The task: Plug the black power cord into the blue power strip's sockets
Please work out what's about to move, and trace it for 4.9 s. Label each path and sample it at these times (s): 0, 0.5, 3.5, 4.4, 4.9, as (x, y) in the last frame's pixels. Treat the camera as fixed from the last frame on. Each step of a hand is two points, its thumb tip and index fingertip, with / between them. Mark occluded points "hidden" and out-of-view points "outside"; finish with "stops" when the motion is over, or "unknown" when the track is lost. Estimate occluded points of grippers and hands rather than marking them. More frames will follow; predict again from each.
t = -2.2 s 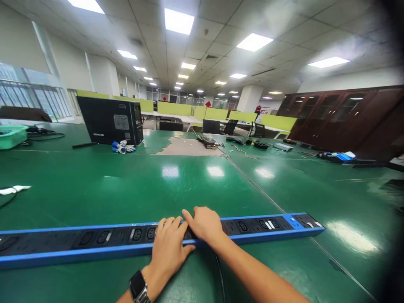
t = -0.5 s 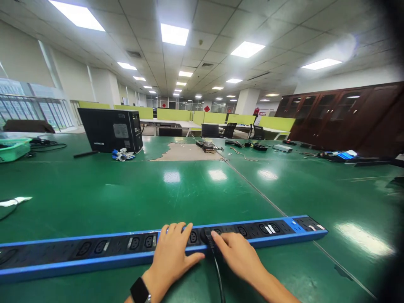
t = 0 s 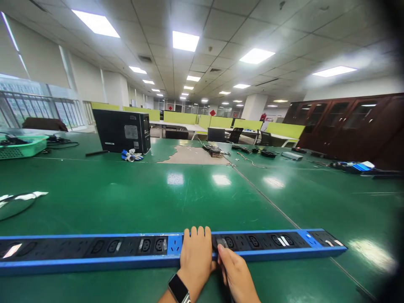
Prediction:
black power cord with plug: (223, 263) (228, 270) (114, 275) (122, 288) (125, 286)
left hand: (214, 261)/(208, 229) (217, 261)/(208, 236) (119, 239)/(139, 226) (146, 228)/(142, 245) (114, 232)/(115, 242)

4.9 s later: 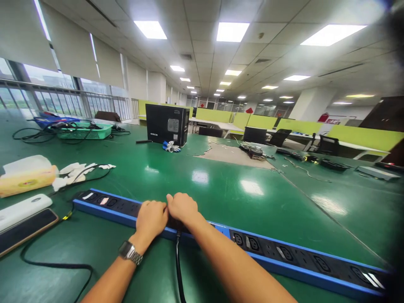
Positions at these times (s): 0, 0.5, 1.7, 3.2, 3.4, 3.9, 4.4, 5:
black power cord with plug: (177, 252) (175, 253) (178, 240) (240, 253) (242, 255) (230, 263) (230, 264) (229, 270)
right hand: (170, 195)/(174, 203) (168, 196)/(171, 207) (170, 221)/(180, 223) (221, 220)/(220, 225) (221, 222)/(220, 225) (215, 232)/(218, 226) (207, 207)/(210, 217) (198, 213)/(207, 226)

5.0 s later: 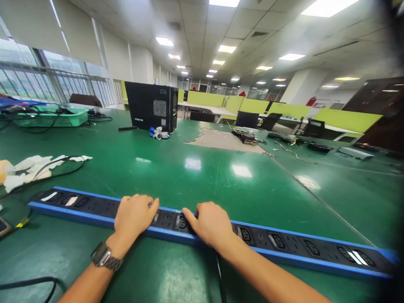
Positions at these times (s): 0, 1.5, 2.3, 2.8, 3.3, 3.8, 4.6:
black power cord with plug: (219, 268) (221, 261) (265, 249) (230, 260) (222, 260) (224, 261) (148, 247)
left hand: (158, 198)/(152, 211) (174, 207)/(163, 224) (174, 207)/(170, 207) (174, 207)/(171, 209) (173, 207)/(171, 207) (189, 227)/(192, 207) (165, 218)/(164, 206)
right hand: (186, 208)/(197, 220) (205, 231)/(214, 225) (231, 214)/(225, 218) (208, 224)/(213, 218) (204, 229)/(212, 220) (214, 246)/(219, 216) (212, 246)/(220, 219)

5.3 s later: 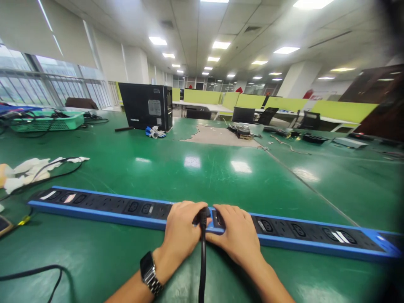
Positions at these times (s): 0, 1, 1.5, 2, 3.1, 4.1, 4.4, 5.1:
black power cord with plug: (203, 244) (283, 255) (278, 264) (273, 268) (289, 267) (370, 270) (377, 276) (367, 277)
left hand: (206, 219)/(206, 207) (197, 229)/(196, 203) stops
right hand: (204, 230)/(212, 209) (251, 225)/(251, 215) (244, 201)/(244, 216) (238, 204)/(238, 217) (260, 213)/(259, 211) (311, 221)/(309, 220) (315, 227)/(312, 220) (326, 220)/(317, 214)

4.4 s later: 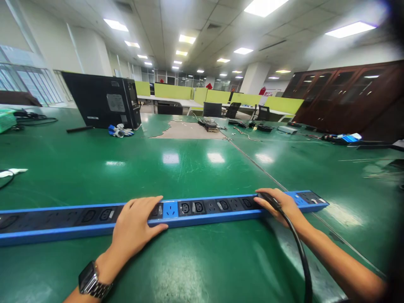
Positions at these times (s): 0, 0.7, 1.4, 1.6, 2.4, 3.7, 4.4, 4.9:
black power cord with plug: (290, 224) (285, 226) (282, 228) (281, 225) hidden (175, 240) (173, 237) (175, 236)
left hand: (165, 221)/(163, 197) (163, 221)/(162, 199) (164, 222)/(162, 198) (164, 222)/(162, 198) (164, 223)/(162, 200) (159, 221)/(152, 185) (163, 224)/(164, 198) (182, 218)/(177, 204)
right hand: (256, 198)/(256, 194) (262, 192)/(258, 189) (243, 186)/(251, 198) (271, 200)/(268, 196) unknown

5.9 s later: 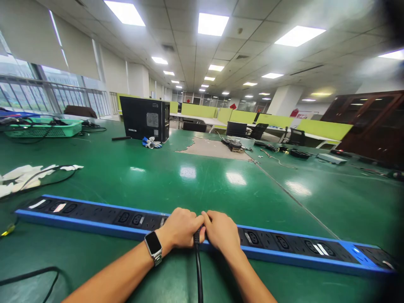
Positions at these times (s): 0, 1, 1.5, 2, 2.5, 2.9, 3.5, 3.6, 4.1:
black power cord with plug: (198, 256) (113, 251) (135, 259) (139, 259) (137, 259) (141, 257) (142, 253) stops
left hand: (201, 230)/(196, 227) (141, 208)/(139, 206) (158, 221)/(158, 217) (153, 240)/(151, 207) (139, 227)/(147, 208) (140, 228)/(145, 215) (140, 230)/(147, 213) (141, 230)/(146, 213) (143, 227)/(146, 215)
right hand: (205, 212)/(205, 225) (204, 212)/(205, 225) (204, 212)/(205, 226) (177, 202)/(177, 211) (142, 208)/(144, 211) (144, 203)/(146, 212) (136, 232)/(152, 220) (136, 232)/(153, 220) (140, 228)/(152, 223)

